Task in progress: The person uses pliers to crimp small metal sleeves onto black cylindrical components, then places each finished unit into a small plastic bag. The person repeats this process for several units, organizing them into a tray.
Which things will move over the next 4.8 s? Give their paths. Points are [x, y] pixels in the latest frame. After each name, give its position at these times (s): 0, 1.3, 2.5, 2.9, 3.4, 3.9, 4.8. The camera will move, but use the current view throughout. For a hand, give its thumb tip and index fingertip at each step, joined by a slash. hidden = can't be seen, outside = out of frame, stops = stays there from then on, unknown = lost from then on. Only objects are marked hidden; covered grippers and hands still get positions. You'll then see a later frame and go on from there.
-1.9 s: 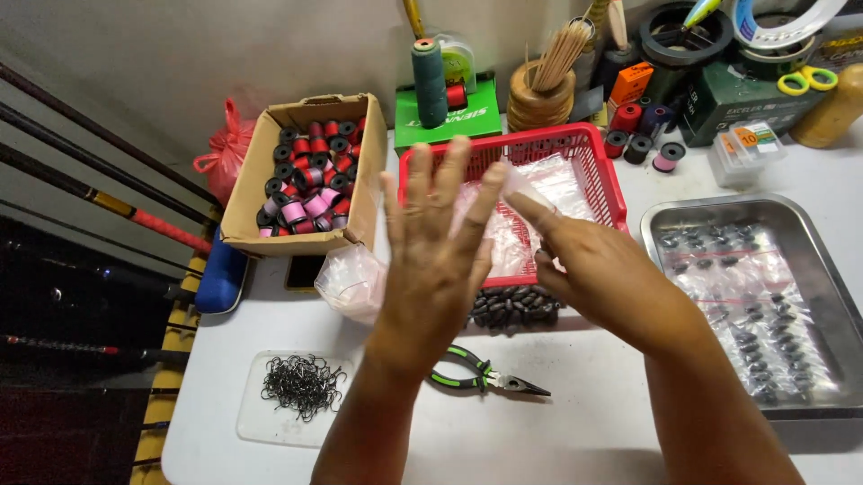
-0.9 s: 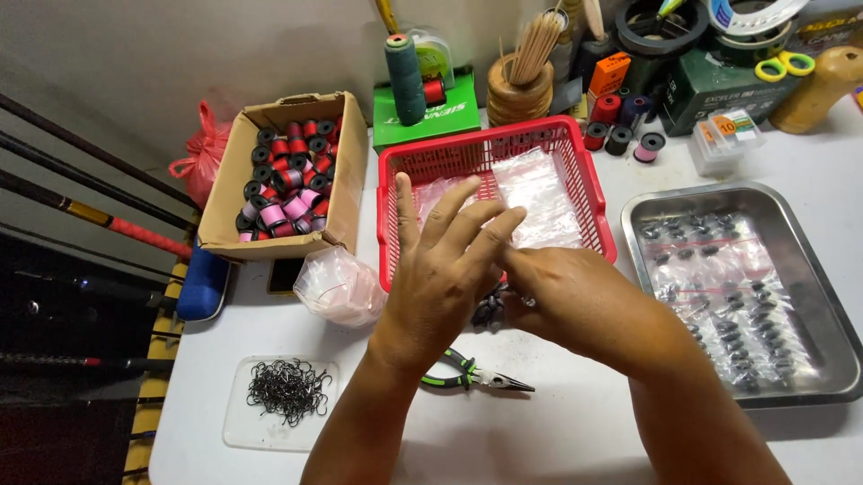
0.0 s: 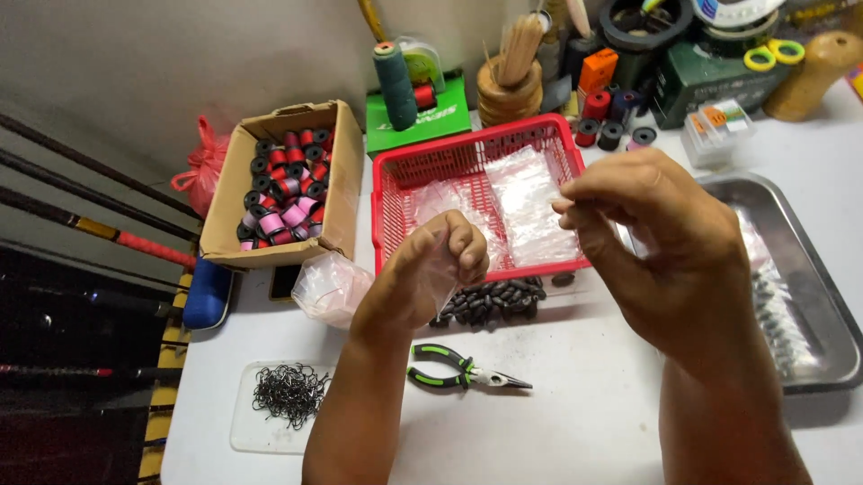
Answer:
small clear zip bag with red seal line: [442, 280] [456, 330] [507, 251] [500, 255] [501, 254] [481, 226] [473, 220]
black oval sinker bead: hidden [469, 279] hidden hidden hidden [486, 250] [479, 228]
left hand: [433, 236]/[456, 252] [470, 301]/[482, 305] [539, 278]/[541, 267] [540, 276]/[536, 282] [540, 280]/[536, 277] [476, 240]/[484, 231] [461, 229]/[467, 225]
right hand: [570, 211]/[567, 196] [478, 285]/[462, 282] [521, 239]/[517, 236] [513, 248]/[512, 243] [513, 248]/[505, 238] [501, 253]/[505, 199] [488, 222]/[489, 220]

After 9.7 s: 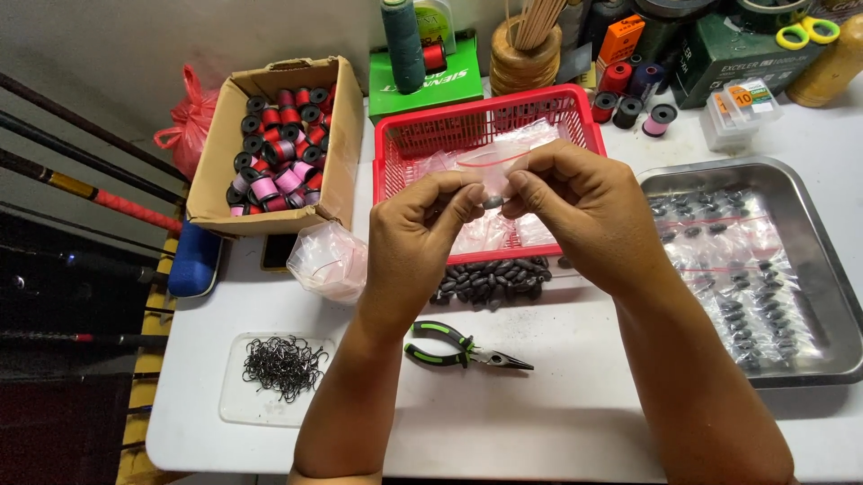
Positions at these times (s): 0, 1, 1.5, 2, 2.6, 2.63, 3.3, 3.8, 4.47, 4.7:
left hand: [480, 194]/[488, 186] [474, 188]/[486, 186] [466, 186]/[478, 185] [473, 185]/[485, 185] [469, 183]/[478, 183] [468, 182]/[477, 183] [464, 184]/[473, 180] [488, 202]/[489, 190] [467, 186]/[477, 186] [469, 189]/[475, 180]

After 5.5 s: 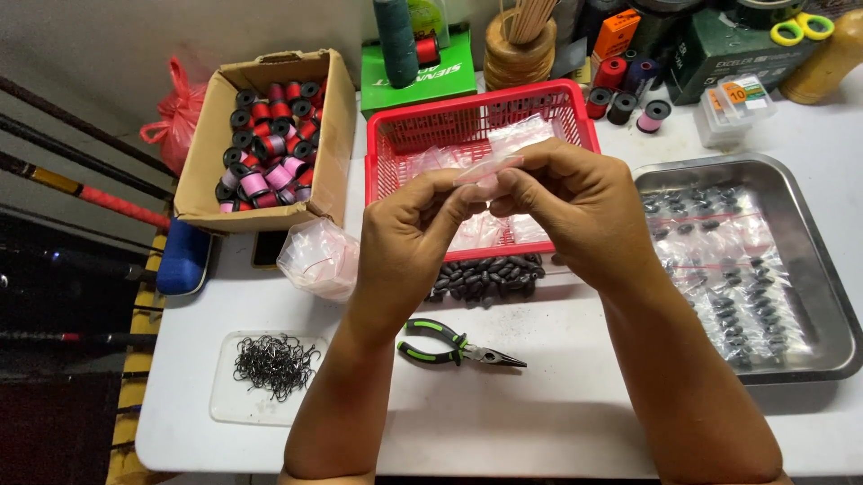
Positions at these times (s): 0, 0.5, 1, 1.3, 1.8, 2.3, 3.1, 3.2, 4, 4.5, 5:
small clear zip bag with red seal line: [485, 179] [485, 179] [480, 180] [476, 178] [480, 182] [478, 187] [484, 195] [483, 197] [487, 204] [491, 202] [498, 201]
left hand: [481, 196]/[489, 182] [466, 185]/[478, 181] [457, 185]/[473, 175] [454, 182]/[470, 179] [470, 193]/[482, 185] [461, 190]/[470, 183] [471, 198]/[476, 182] [474, 200]/[479, 181] [478, 209]/[479, 190] [484, 206]/[481, 198] [488, 216]/[485, 205]
right hand: [500, 179]/[498, 176] [507, 172]/[494, 177] [502, 171]/[490, 170] [501, 171]/[489, 173] [493, 187]/[484, 178] [496, 183]/[490, 180] [492, 193]/[487, 179] [491, 194]/[485, 179] [489, 197]/[492, 191] [487, 201]/[494, 195] [498, 208]/[508, 200]

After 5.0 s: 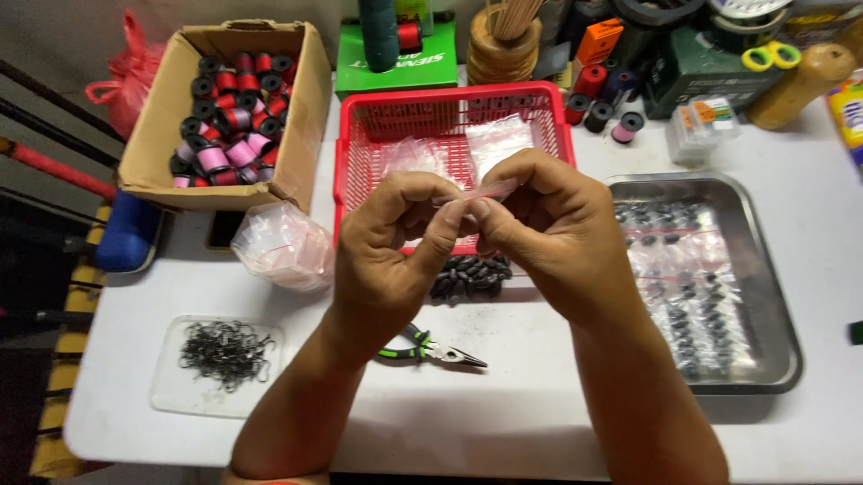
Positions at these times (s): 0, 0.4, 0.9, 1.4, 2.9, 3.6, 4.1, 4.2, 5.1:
small clear zip bag with red seal line: [472, 199] [466, 196] [470, 201] [476, 209] [463, 211] stops
left hand: [461, 214]/[459, 202] [443, 198]/[442, 189] [453, 206]/[456, 194] [460, 212]/[466, 199] [441, 197]/[442, 193] [451, 212]/[448, 209] [437, 204]/[435, 200] [437, 206]/[435, 200] [444, 216]/[440, 204]
right hand: [472, 207]/[483, 199] [488, 185]/[495, 179] [483, 196]/[488, 187] [474, 203]/[485, 199] [470, 207]/[464, 191] [468, 216]/[469, 206] [485, 194]/[463, 191] [493, 197]/[463, 192] [477, 207]/[467, 195]

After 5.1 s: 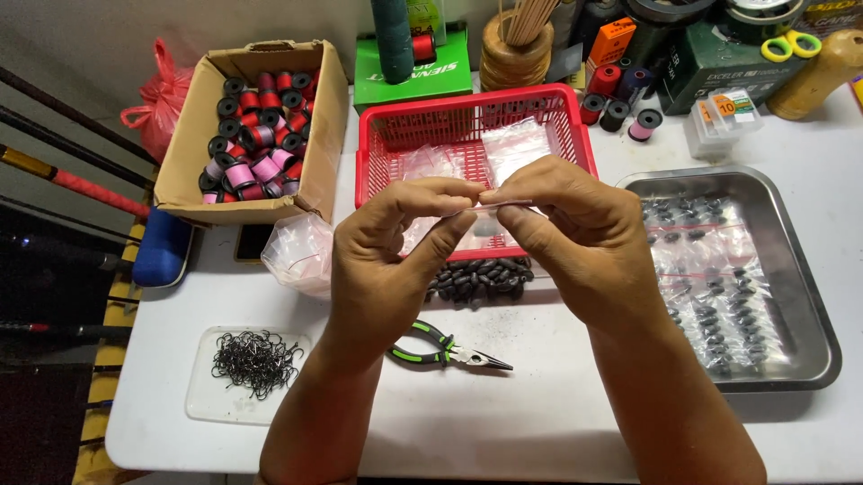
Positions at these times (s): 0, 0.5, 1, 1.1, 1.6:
small clear zip bag with red seal line: [488, 222] [486, 225] [486, 230] [471, 234] [500, 245]
black oval sinker bead: [485, 228] [484, 231] [482, 234] [468, 257] [484, 264]
left hand: [469, 223]/[465, 212] [479, 225]/[475, 214] [462, 231]/[456, 217] [443, 221]/[436, 213] [475, 235]/[472, 220]
right hand: [500, 213]/[490, 201] [498, 221]/[495, 207] [530, 232]/[504, 207] [587, 198]/[593, 179] [531, 223]/[546, 186]

